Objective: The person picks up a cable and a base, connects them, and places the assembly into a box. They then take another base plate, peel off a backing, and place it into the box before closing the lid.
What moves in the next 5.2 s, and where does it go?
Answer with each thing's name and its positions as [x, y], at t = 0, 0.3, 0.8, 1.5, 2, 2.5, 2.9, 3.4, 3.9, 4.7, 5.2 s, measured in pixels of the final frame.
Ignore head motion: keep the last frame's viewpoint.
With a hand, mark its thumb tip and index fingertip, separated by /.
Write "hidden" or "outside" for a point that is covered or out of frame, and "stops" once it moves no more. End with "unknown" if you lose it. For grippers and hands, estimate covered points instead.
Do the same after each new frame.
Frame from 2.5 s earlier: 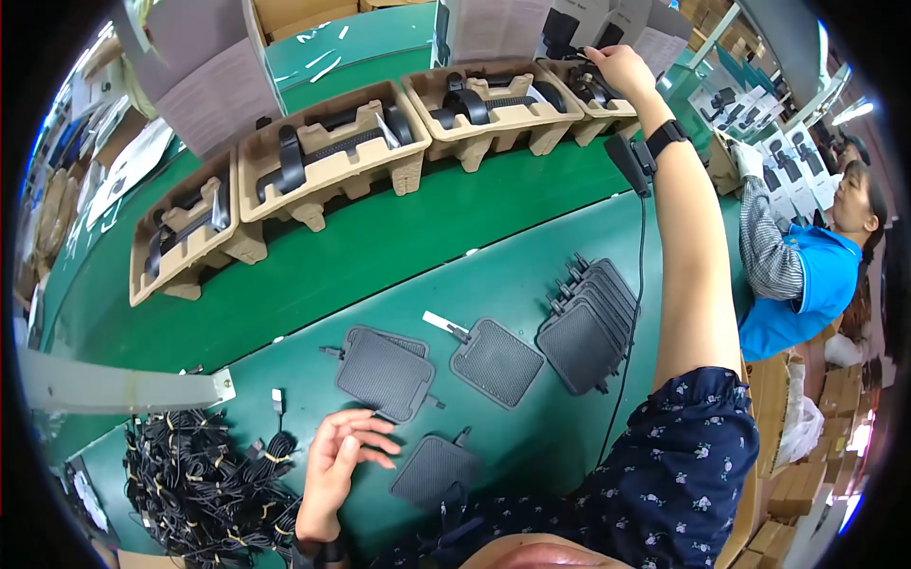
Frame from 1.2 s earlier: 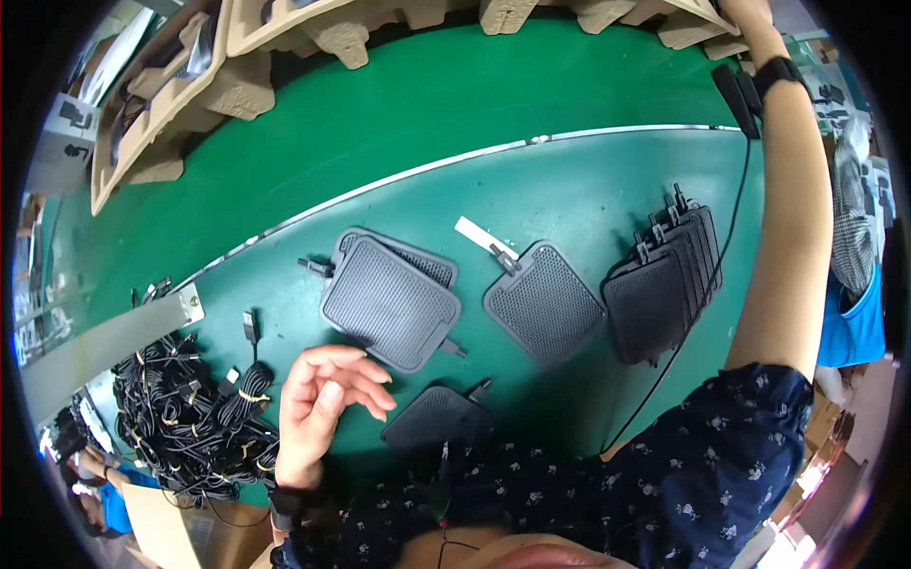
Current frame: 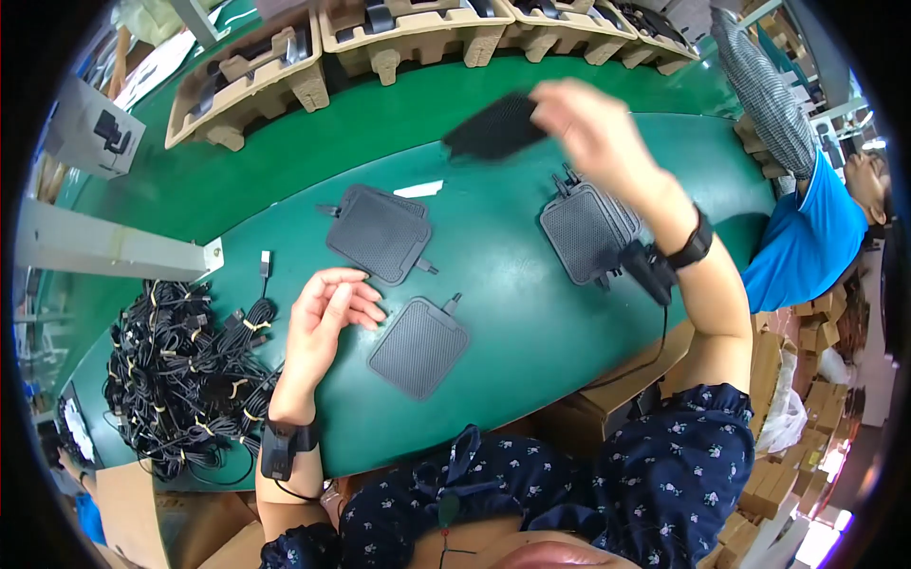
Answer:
black mesh pop filter plate: [497, 128] [636, 11] [607, 15] hidden hidden hidden hidden hidden hidden hidden hidden
bundled black USB cable: [252, 326] [252, 326] [252, 326] [252, 326] [272, 328] [320, 210] [358, 252] [384, 310] [606, 10] [578, 9] hidden
left hand: [345, 286]/[364, 276] [342, 291]/[359, 281] [329, 296]/[345, 286] [373, 281]/[388, 274] [412, 261]/[423, 260] [371, 261]/[342, 236] [342, 243]/[358, 219] [378, 272]/[404, 277] [358, 275]/[366, 265] [321, 293]/[329, 289] [323, 293]/[330, 286]
right hand: [552, 116]/[540, 92] outside outside [304, 202]/[288, 185] [306, 325]/[268, 301] [342, 202]/[348, 177] [372, 270]/[358, 237] [417, 290]/[359, 265] [606, 11]/[618, 9] [583, 9]/[594, 9] [603, 14]/[608, 18]

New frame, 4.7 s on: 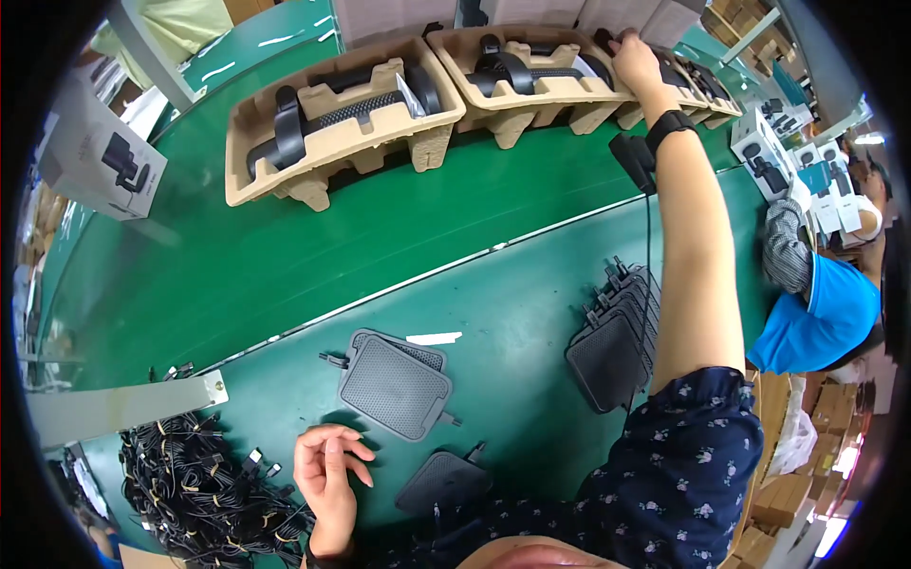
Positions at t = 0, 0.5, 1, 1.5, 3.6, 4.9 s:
black mesh pop filter plate: [394, 388] [394, 388] [394, 388] [407, 388] hidden [663, 68]
bundled black USB cable: hidden hidden hidden hidden [200, 454] [621, 102]
left hand: [337, 437]/[344, 430] [339, 438]/[345, 427] [351, 424]/[358, 413] [369, 416]/[378, 407] [405, 427]/[401, 400] [388, 442]/[387, 415]
right hand: [612, 39]/[623, 38] [633, 44]/[638, 49] [514, 140]/[519, 105] [424, 383]/[432, 322] [207, 464]/[179, 442] [622, 120]/[628, 97]

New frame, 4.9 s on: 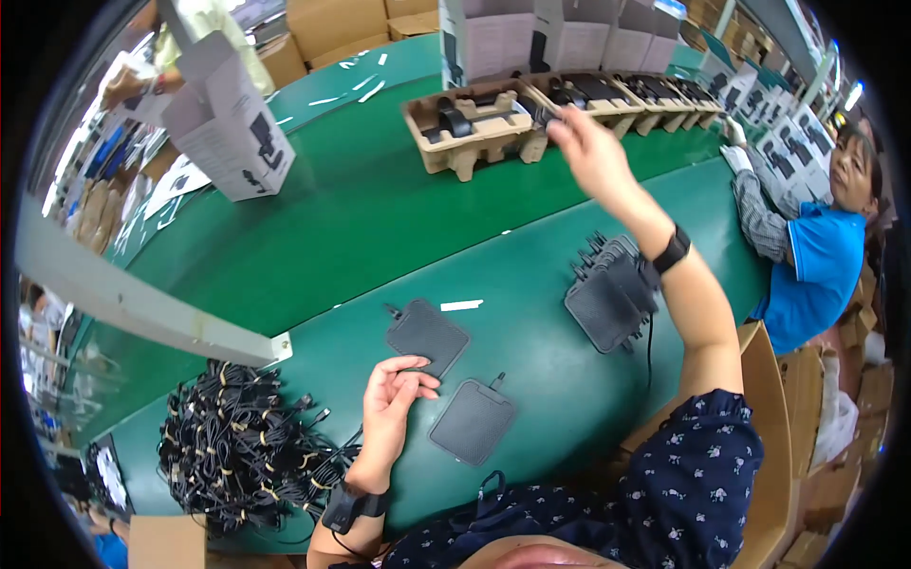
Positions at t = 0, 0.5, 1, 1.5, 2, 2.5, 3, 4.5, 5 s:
black mesh pop filter plate: [428, 337] [428, 337] [428, 337] [428, 337] [428, 337] [426, 345] [478, 161] hidden hidden
bundled black USB cable: [551, 117] [565, 65] [542, 78] [549, 79] hidden hidden hidden hidden hidden
left hand: [418, 381]/[418, 361] [407, 383]/[406, 369] [401, 383]/[402, 370] [407, 390]/[407, 376] [406, 376]/[410, 364] [368, 364]/[373, 367] [380, 371]/[386, 373] [426, 360]/[433, 354] [385, 506]/[378, 482]
right hand: [552, 127]/[558, 113] [561, 64]/[574, 61] [549, 84]/[549, 80] [544, 82]/[552, 79] [546, 98]/[544, 88] [464, 363]/[400, 329] [492, 157]/[499, 122] [285, 386]/[260, 385] [245, 438]/[225, 425]

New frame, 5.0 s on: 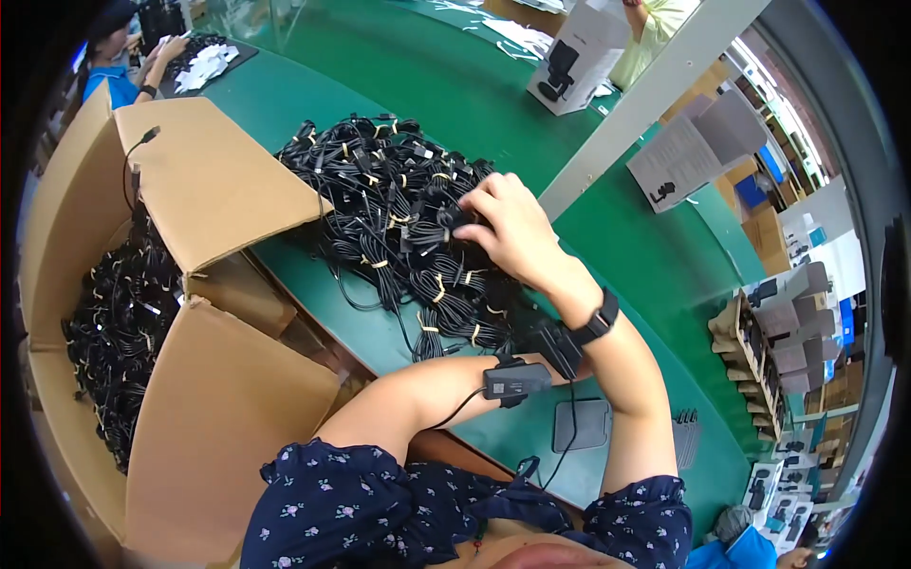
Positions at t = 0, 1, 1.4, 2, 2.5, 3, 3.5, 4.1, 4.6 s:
bundled black USB cable: [467, 219] [662, 329] [604, 363] [769, 324] [755, 324] [745, 319] [755, 330] [753, 332] hidden
left hand: [508, 400]/[505, 378] [623, 392]/[632, 361] [610, 355]/[615, 358] [590, 342]/[592, 340] [590, 350]/[596, 346] [595, 348]/[599, 348] [592, 354]/[597, 354] stops
right hand: [466, 231]/[468, 204] [668, 330]/[651, 320] [622, 367]/[637, 346] [771, 327]/[777, 320] [749, 327]/[752, 326] [745, 319]/[750, 326] [754, 330]/[757, 338] [752, 329]/[756, 334] [740, 337]/[749, 338]

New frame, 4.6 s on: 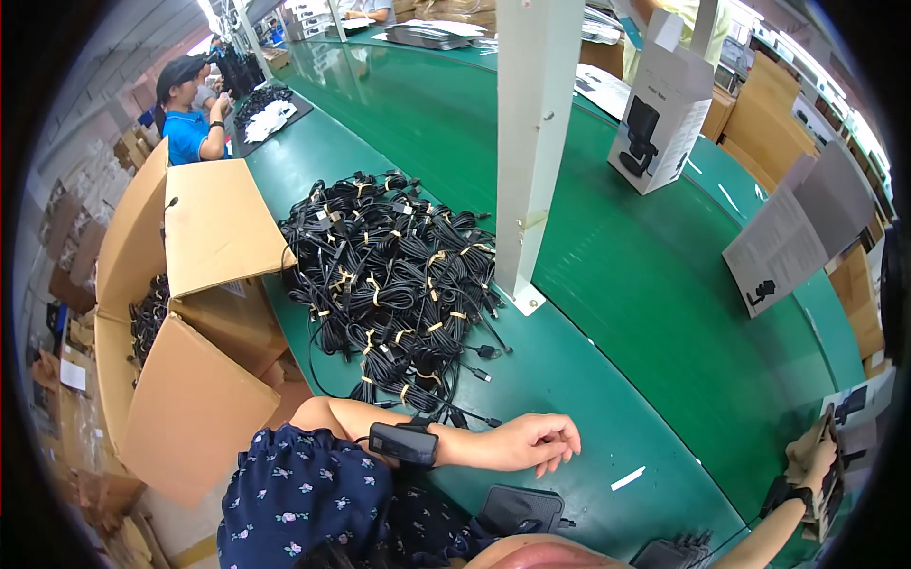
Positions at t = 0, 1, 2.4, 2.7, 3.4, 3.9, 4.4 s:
left hand: [569, 449]/[575, 451] [595, 453]/[599, 444] [555, 504]/[538, 493] [548, 506]/[531, 492] [542, 501]/[552, 498] stops
right hand: [809, 437]/[820, 438] [582, 522]/[573, 502] [537, 530]/[545, 516] [527, 536]/[534, 517] [526, 535]/[540, 510] stops

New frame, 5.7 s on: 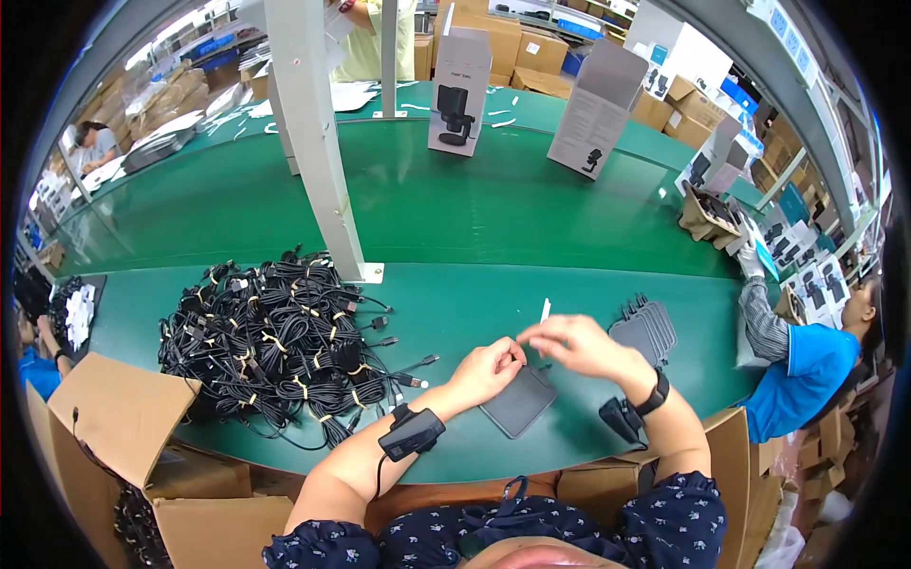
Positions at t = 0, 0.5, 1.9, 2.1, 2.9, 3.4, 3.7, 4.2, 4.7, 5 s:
white microphone product box: [460, 97] [460, 97] [493, 101] [481, 100] [498, 178] [509, 194] [515, 220] [506, 232] [525, 230] [531, 226]
left hand: [520, 365]/[521, 360] [534, 370]/[527, 327] [552, 390]/[540, 381] [541, 385]/[542, 378] [540, 377]/[537, 373] [542, 378]/[545, 353] [521, 332]/[496, 292] [485, 287]/[498, 290] [500, 290]/[495, 271] [507, 297]/[498, 275]
right hand: [537, 345]/[526, 341] [492, 173]/[481, 168] [511, 87]/[535, 62] [497, 97]/[506, 91] [528, 243]/[519, 225] [538, 263]/[527, 244] [545, 295]/[532, 276] [537, 314]/[524, 295] [561, 304]/[529, 284] [553, 301]/[534, 283]

